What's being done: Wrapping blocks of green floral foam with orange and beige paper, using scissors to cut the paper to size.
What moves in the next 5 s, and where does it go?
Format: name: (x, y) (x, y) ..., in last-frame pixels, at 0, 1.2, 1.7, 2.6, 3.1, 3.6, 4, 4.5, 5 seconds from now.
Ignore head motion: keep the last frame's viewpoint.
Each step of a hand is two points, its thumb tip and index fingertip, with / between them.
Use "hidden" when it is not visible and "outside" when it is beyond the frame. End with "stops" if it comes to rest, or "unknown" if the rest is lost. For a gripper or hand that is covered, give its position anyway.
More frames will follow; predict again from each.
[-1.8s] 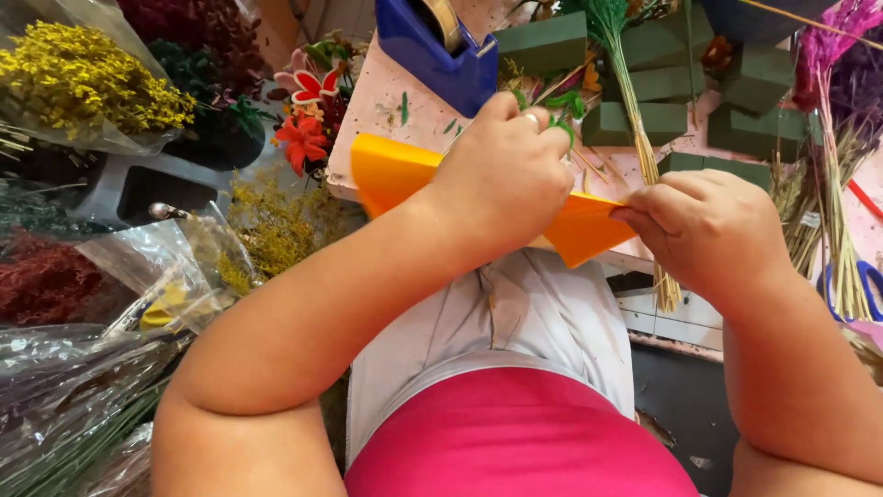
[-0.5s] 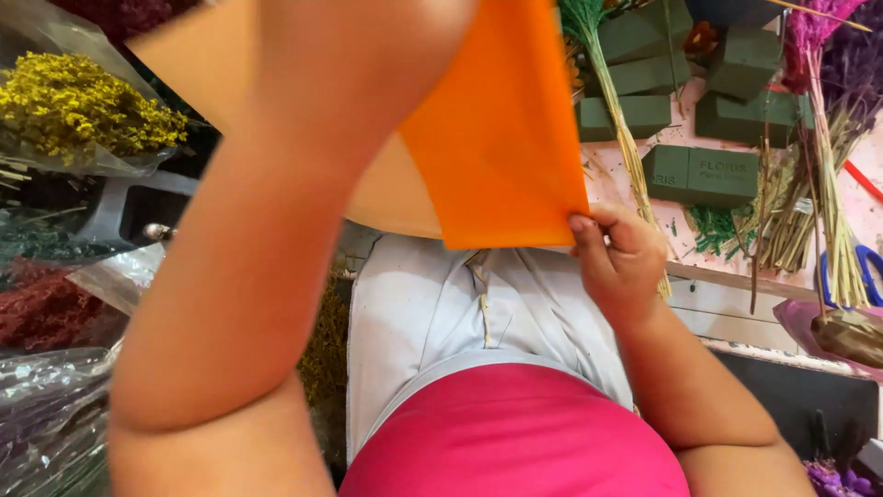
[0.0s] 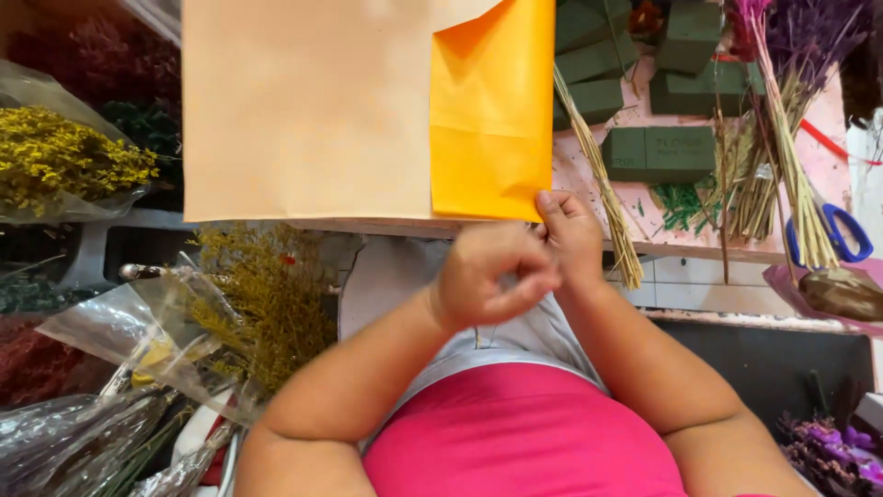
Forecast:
large orange and beige paper sheet: (366, 110) (395, 140) (403, 141) (402, 146) (403, 149) (403, 151) (404, 150) (414, 155) (410, 165)
blue-handled scissors: (820, 214) (827, 214) (757, 230) (550, 279) (547, 263) (552, 259) (553, 255) (554, 234) (553, 241)
left hand: (555, 271)/(549, 261) (480, 218)/(498, 221) (488, 206)/(515, 220) (500, 160)/(506, 143) (506, 158)/(536, 148) (504, 159)/(526, 148) (506, 160)/(531, 149) (514, 177)/(537, 178) (515, 196)/(531, 212)
right hand: (545, 192)/(540, 203) (844, 231)/outside unknown

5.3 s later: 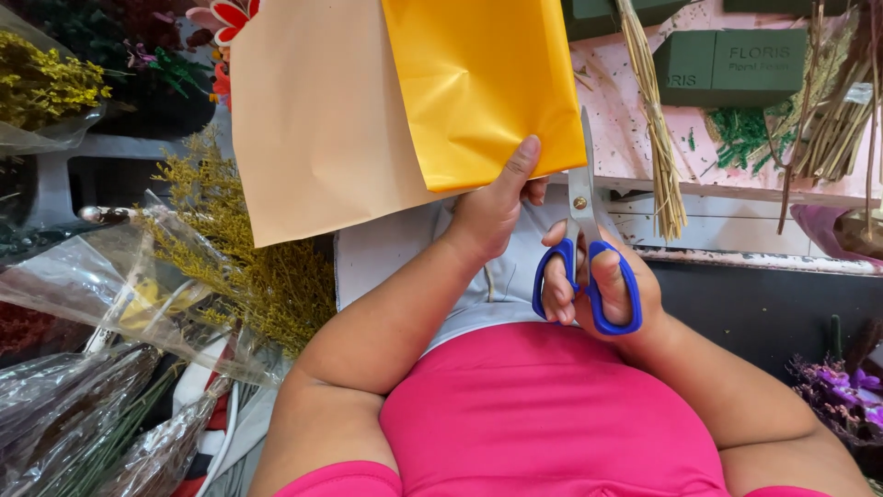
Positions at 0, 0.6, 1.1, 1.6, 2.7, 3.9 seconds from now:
large orange and beige paper sheet: (393, 99) (389, 114) (388, 120) (393, 121) (404, 104) (406, 125)
blue-handled scissors: (582, 221) (581, 215) (579, 209) (581, 203) (589, 188) (593, 180)
left hand: (532, 144)/(545, 162) (533, 145)/(537, 170) (538, 159)/(538, 184) (541, 169)/(540, 194) (489, 191)/(507, 236) (515, 215)/(515, 253)
right hand: (615, 253)/(546, 232) (615, 243)/(571, 180) (611, 232)/(569, 171) (614, 222)/(572, 166) (608, 201)/(577, 152) (605, 189)/(576, 139)

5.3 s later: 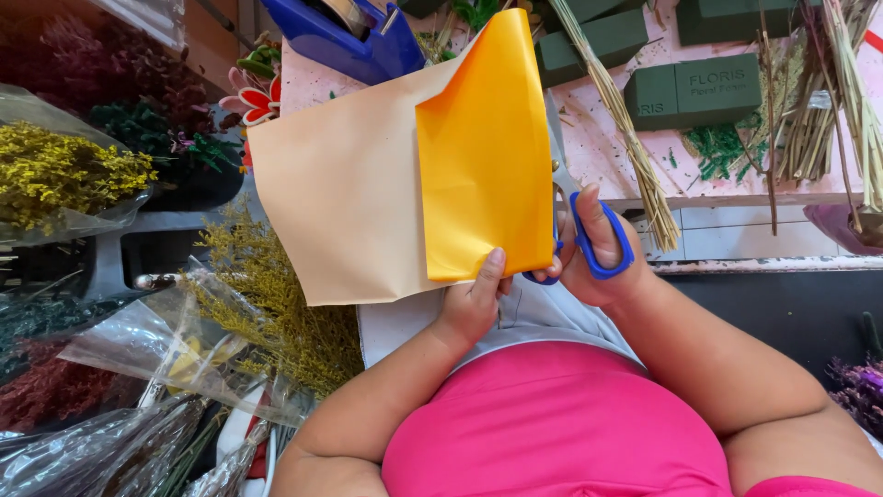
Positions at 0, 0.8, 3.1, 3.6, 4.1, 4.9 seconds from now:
large orange and beige paper sheet: (403, 177) (405, 178) (376, 190) (368, 209) (374, 220) (411, 275)
small orange and beige paper piece: hidden hidden (489, 210) (494, 217) (494, 236) (594, 346)
blue-handled scissors: (568, 186) (570, 170) outside (801, 135) stops
left hand: (503, 243)/(510, 286) (505, 254)/(512, 294) (481, 273)/(481, 297) (503, 274)/(498, 282) (493, 296)/(493, 293) (445, 490)/(418, 426)
right hand: (592, 185)/(537, 249) (592, 168)/(543, 228) (853, 120)/outside unknown

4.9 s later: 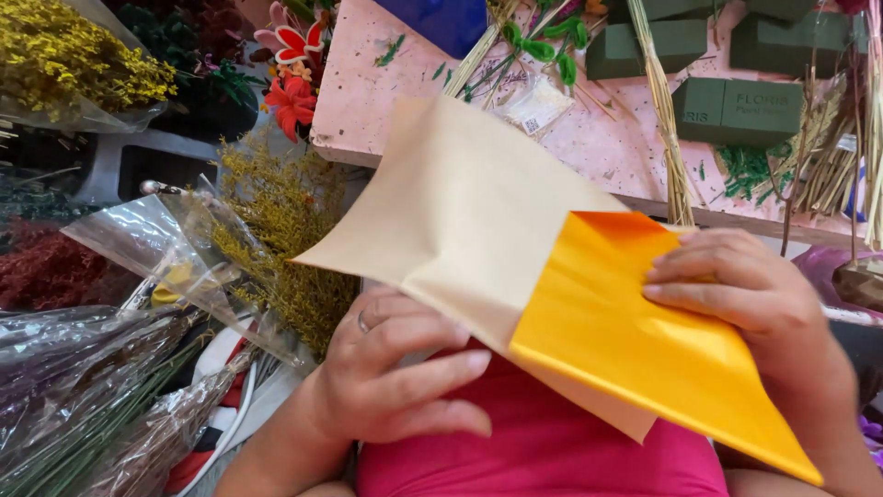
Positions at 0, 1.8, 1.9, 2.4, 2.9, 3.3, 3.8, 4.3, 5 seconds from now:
large orange and beige paper sheet: (469, 228) (342, 225) (492, 111) (523, 115) (539, 147) (553, 150) (580, 153) (555, 117) (593, 113)
small orange and beige paper piece: (642, 324) hidden (775, 306) (743, 142) (762, 162) (694, 310) (633, 291) (683, 166) (571, 223)
left hand: (493, 426)/(483, 357) (345, 182)/(365, 159) (335, 150)/(352, 131) (363, 134)/(355, 106) (421, 173)/(416, 139) (435, 127)/(437, 123) (471, 151)/(453, 17) (498, 171)/(453, 97) (508, 209)/(499, 185)

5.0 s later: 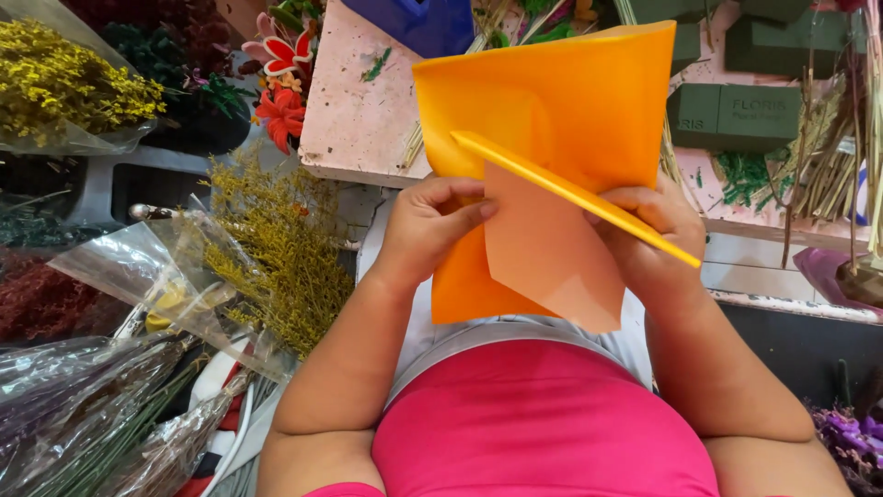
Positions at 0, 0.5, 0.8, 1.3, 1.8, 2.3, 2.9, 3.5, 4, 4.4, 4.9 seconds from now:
large orange and beige paper sheet: (573, 117) (559, 116) (581, 137) (563, 99) (839, 440) (718, 429) (710, 382) (735, 341) stops
small orange and beige paper piece: (559, 228) (577, 214) (590, 236) (592, 247) (506, 223) (441, 217) (417, 221) (492, 204) (570, 127) (540, 163) (523, 195)
left hand: (494, 215)/(485, 191) (476, 214)/(473, 205) (484, 219)/(488, 210) (486, 192)/(484, 184) (446, 183)/(433, 170) (372, 181)/(368, 162) (349, 185)/(348, 165) (436, 190)/(434, 167) (498, 234)/(483, 184) (467, 243)/(456, 224) (464, 238)/(455, 195)
right hand: (588, 207)/(598, 205) (663, 181)/(677, 138) (708, 172)/(721, 156) (653, 201)/(657, 175) (836, 424)/(831, 419) (754, 432)/(763, 443) (655, 433)/(649, 433) (652, 318)/(642, 282) (578, 225)/(598, 172) (560, 228)/(578, 182) (581, 240)/(570, 206)

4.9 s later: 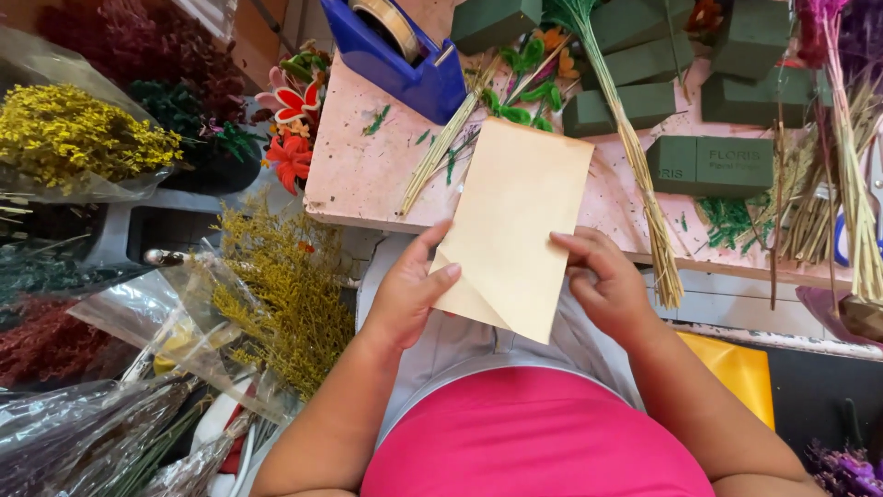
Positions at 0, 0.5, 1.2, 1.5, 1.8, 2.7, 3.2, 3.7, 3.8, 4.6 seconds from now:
small orange and beige paper piece: (513, 225) (533, 237) (523, 266) (525, 279) (520, 275) (524, 314) (528, 307) (539, 255) (543, 248) (564, 228)
left hand: (457, 267)/(449, 225) (484, 278)/(470, 242) (476, 267)/(459, 235) (481, 264)/(473, 263) (478, 257)/(470, 259) (501, 272)/(501, 273) (507, 269)/(507, 264) (509, 279)/(483, 203) (527, 271)/(509, 232) (505, 266)/(496, 239)
right hand: (571, 268)/(558, 236) (585, 267)/(578, 276) (570, 286)/(616, 220) (561, 300)/(630, 216) (569, 288)/(624, 222) (542, 272)/(542, 268) (549, 269)/(554, 267) (607, 236)/(613, 238) (612, 229)/(617, 233) (632, 211)/(635, 215)

